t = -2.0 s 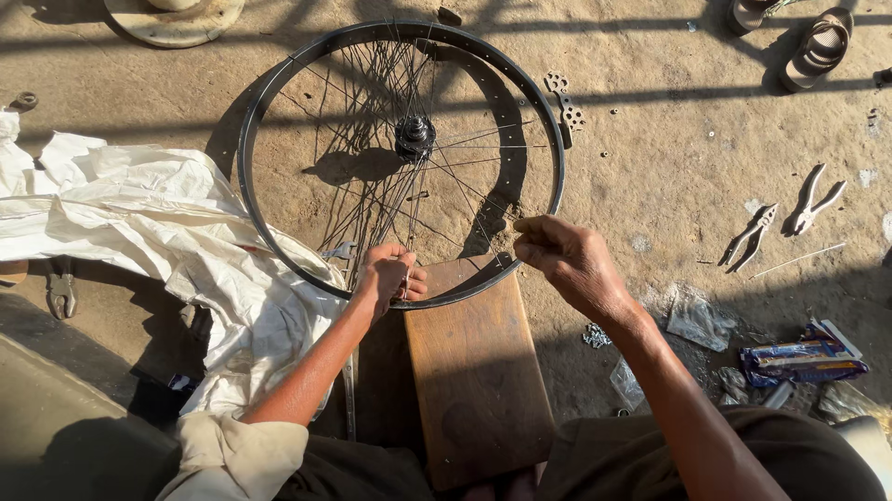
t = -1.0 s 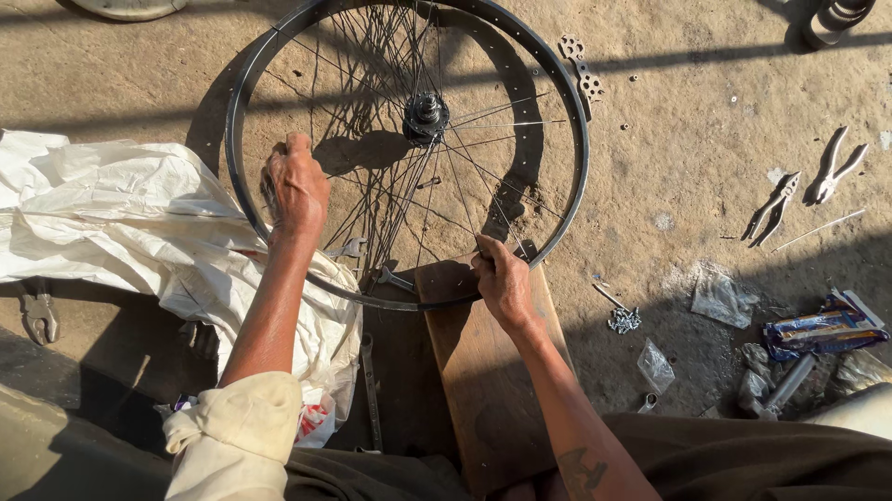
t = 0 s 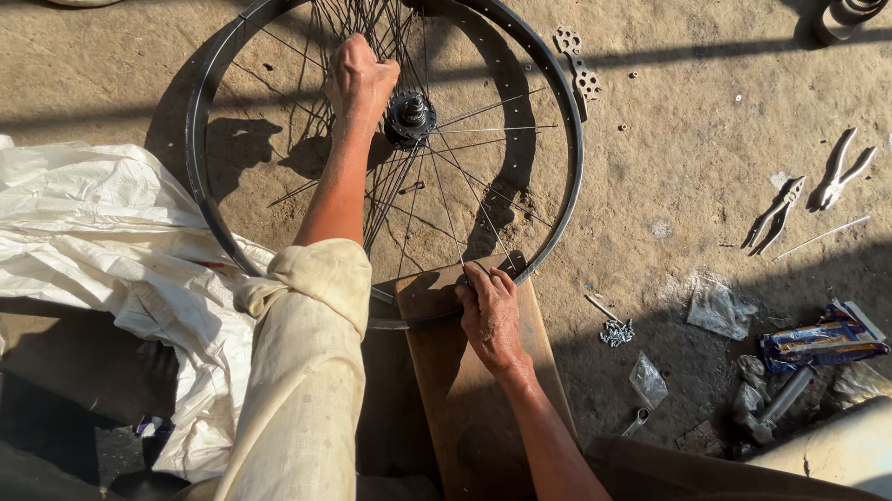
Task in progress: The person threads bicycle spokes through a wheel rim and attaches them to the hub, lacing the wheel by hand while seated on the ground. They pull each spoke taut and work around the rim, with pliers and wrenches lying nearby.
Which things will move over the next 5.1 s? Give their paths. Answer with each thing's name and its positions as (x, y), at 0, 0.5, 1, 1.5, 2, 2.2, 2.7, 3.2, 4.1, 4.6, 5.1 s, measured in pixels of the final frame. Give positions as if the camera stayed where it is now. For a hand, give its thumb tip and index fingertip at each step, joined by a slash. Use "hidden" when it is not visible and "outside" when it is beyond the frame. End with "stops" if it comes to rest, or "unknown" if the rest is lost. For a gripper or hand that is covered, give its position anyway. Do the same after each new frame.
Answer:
black spoked bicycle wheel: (397, 136) (399, 137) (399, 131) (401, 132) (399, 135) (397, 133) (395, 132) (388, 135) (367, 141) (371, 133) (380, 137)
left hand: (379, 61)/(373, 60) (382, 255)/(401, 227) (420, 245)/(417, 240) (409, 240)/(398, 222) (413, 248)/(403, 210) (414, 245)/(404, 208) (424, 103)/(378, 62) (426, 95)/(385, 53) (393, 90)/(359, 101) (391, 151)/(362, 139) (430, 203)/(435, 206)
right hand: (463, 287)/(464, 267) (462, 254)/(459, 262) (410, 260)/(405, 268) (419, 289)/(413, 266) (441, 291)/(436, 261) (446, 290)/(442, 265) (439, 297)/(438, 274) (529, 247)/(552, 242) (540, 178)/(553, 163) (459, 193)/(458, 184) (454, 203)/(450, 197)

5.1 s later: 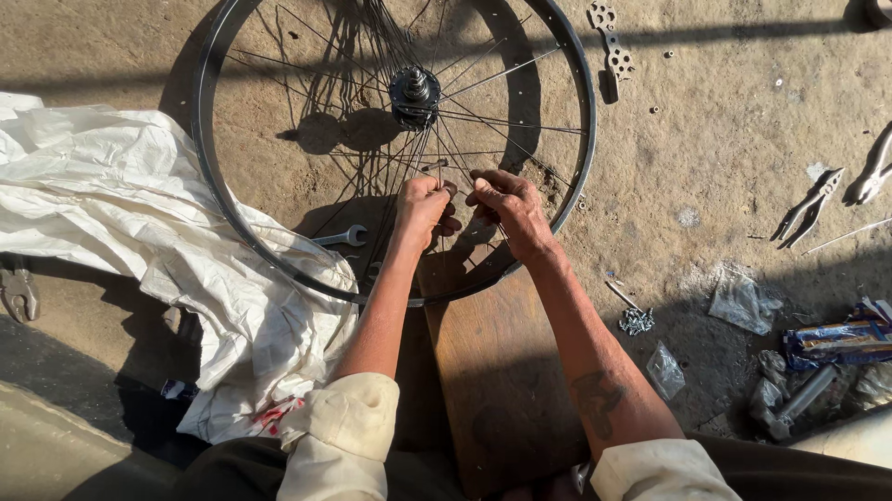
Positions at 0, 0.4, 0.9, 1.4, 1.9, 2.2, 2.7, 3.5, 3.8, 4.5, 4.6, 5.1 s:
black spoked bicycle wheel: (401, 114) (402, 117) (407, 117) (420, 108) (426, 109) (421, 110) (421, 108) (405, 114) (406, 114) (395, 120) (394, 121) (387, 125)
white plastic sack with red print: (174, 237) (174, 237) (174, 237) (174, 237) (115, 267) outside (15, 264) (137, 298) stops
left hand: (449, 183)/(453, 187) (413, 174)/(383, 150) (384, 187)/(371, 153) (313, 213)/(302, 188) (176, 311)/(175, 290) (83, 264)/(62, 239) (209, 281)/(191, 262) (465, 306)/(470, 291) (431, 214)/(430, 213) (434, 51)/(379, 37) (437, 62)/(385, 40) (408, 77)/(377, 62)
right hand: (475, 184)/(470, 178) (476, 210)/(477, 205) (485, 209)/(476, 198) (488, 219)/(491, 193) (492, 213)/(495, 186) (494, 212)/(495, 187) (494, 209)/(495, 195) (462, 192)/(459, 189) (470, 210)/(465, 202) (543, 229)/(572, 226) (540, 224)/(565, 224) (563, 204)/(569, 202)

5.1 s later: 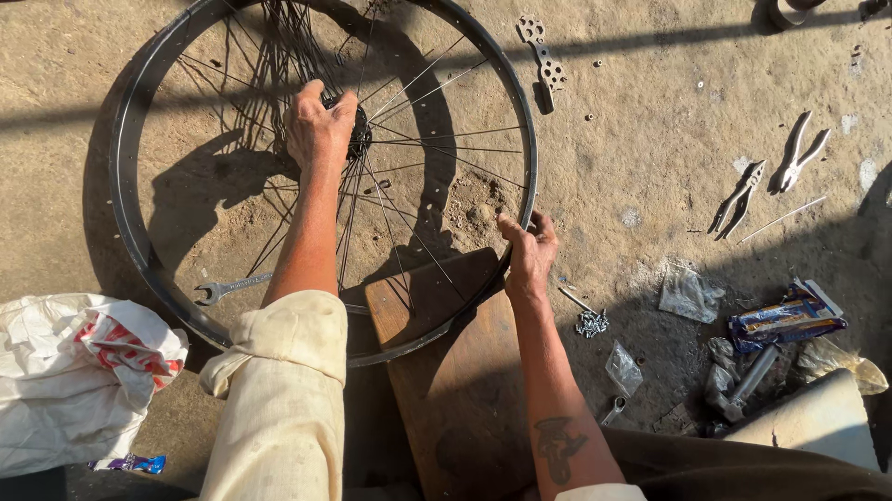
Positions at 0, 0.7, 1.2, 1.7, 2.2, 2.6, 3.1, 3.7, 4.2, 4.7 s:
black spoked bicycle wheel: (332, 146) (307, 154) (327, 162) (328, 162) (345, 144) stops
left hand: (349, 96)/(316, 83) (342, 93)/(313, 79) (331, 98)/(303, 81) (326, 99)/(298, 83) (343, 92)/(325, 90) (344, 88)/(331, 94) (341, 93)/(296, 86) (353, 186)/(343, 187) (376, 225)/(367, 230) (381, 180)/(378, 176)
right hand: (516, 212)/(522, 209) (480, 175)/(485, 185) (522, 190)/(531, 180) (509, 142)/(519, 155) (522, 174)/(527, 185) (515, 170)/(519, 176) (526, 171)/(541, 163) (468, 197)/(464, 186) (439, 159)/(433, 131) (456, 163)/(448, 156)

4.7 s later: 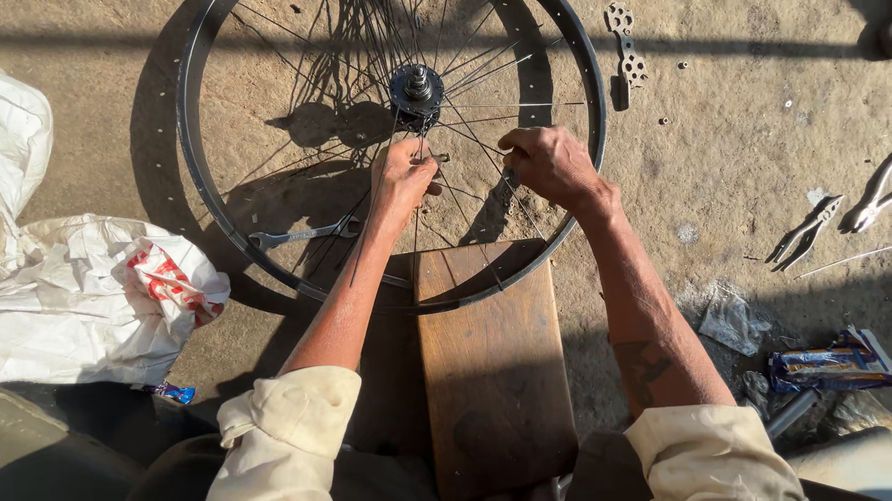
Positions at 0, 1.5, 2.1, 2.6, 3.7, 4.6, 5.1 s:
left hand: (432, 156)/(429, 151) (440, 135)/(443, 130) (446, 134)/(447, 133) (448, 133)/(445, 139) (444, 130)/(449, 127) (447, 122)/(450, 104) (444, 124)/(450, 107)
right hand: (512, 150)/(504, 141) (516, 119)/(501, 96) (513, 98)/(491, 69) (525, 149)/(498, 118) (523, 130)/(516, 114) (529, 132)/(522, 122) (498, 143)/(503, 136)

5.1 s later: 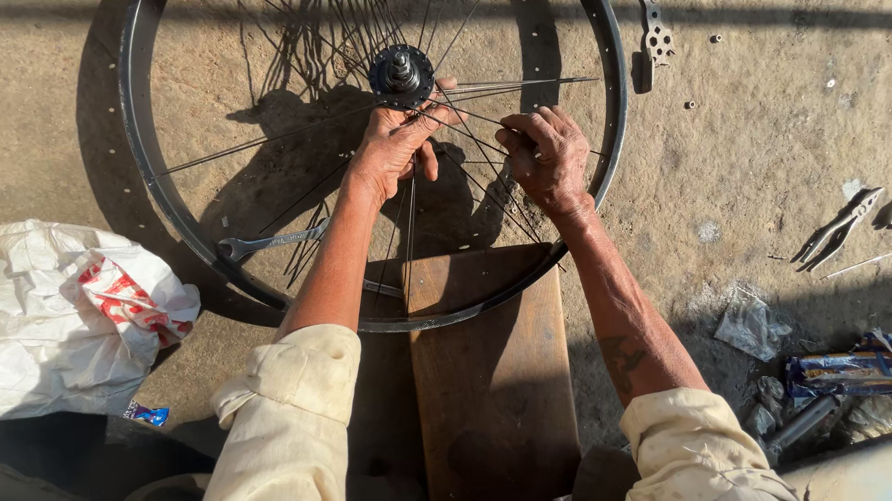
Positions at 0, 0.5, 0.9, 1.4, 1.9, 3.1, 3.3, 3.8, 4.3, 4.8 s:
black spoked bicycle wheel: (385, 100) (381, 98) (382, 98) (380, 86) (387, 84) (382, 74) (382, 77) (384, 84) (392, 84) (388, 95)
low wooden stool: (492, 379) (492, 379) (492, 379) (492, 379) (492, 379) (529, 397) (528, 399) (534, 414) stops
left hand: (441, 109)/(448, 89) (435, 111)/(434, 116) (444, 130)/(442, 128) (445, 120)/(440, 114) (443, 114)/(444, 118) (447, 99)/(444, 105) (439, 108)/(435, 116) (454, 144)/(448, 145) (417, 131)/(416, 136) (396, 167)/(402, 182)
right hand: (501, 129)/(507, 123) (514, 117)/(512, 106) (519, 167)/(522, 152) (549, 223)/(571, 204) (559, 215)/(583, 189) (578, 279)/(577, 279) (571, 282)/(578, 275) (525, 224)/(532, 222) (528, 228)/(544, 228) (518, 233)/(534, 237)

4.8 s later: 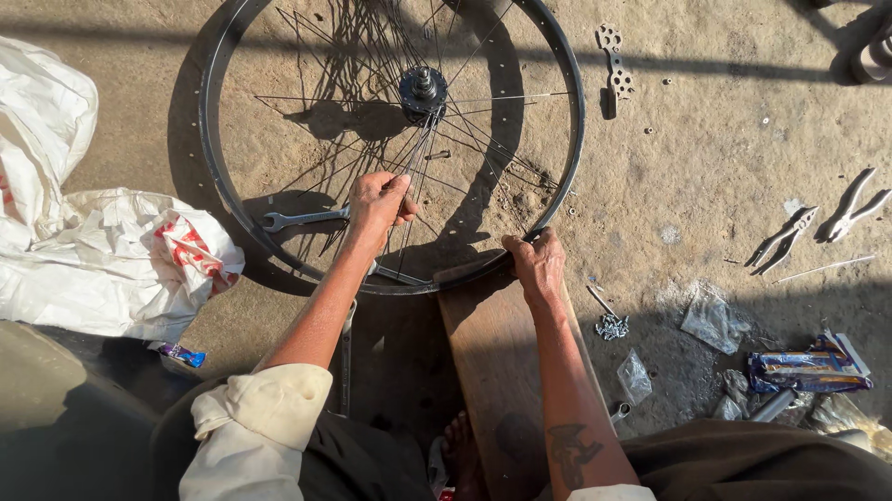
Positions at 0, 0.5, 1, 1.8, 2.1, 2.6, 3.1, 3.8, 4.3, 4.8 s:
black spoked bicycle wheel: (403, 117) (403, 115) (401, 115) (402, 116) (400, 116) (398, 117) (407, 105) (409, 105) (416, 103) (415, 100)
left hand: (406, 176)/(410, 189) (426, 213)/(427, 218) (384, 179)/(366, 186) (360, 202)/(333, 162) (394, 162)/(378, 146) (453, 94)/(431, 73) (456, 71)/(416, 48) (413, 198)/(409, 208) (436, 183)/(422, 197) (433, 179)/(435, 186)
right hand: (509, 238)/(524, 244) (454, 185)/(451, 179) (482, 219)/(483, 210) (477, 241)/(480, 225) (474, 243)/(477, 225) (473, 244)/(478, 233) (514, 221)/(509, 213) (504, 224)/(502, 217) (505, 221)/(502, 216) (504, 204)/(514, 208)

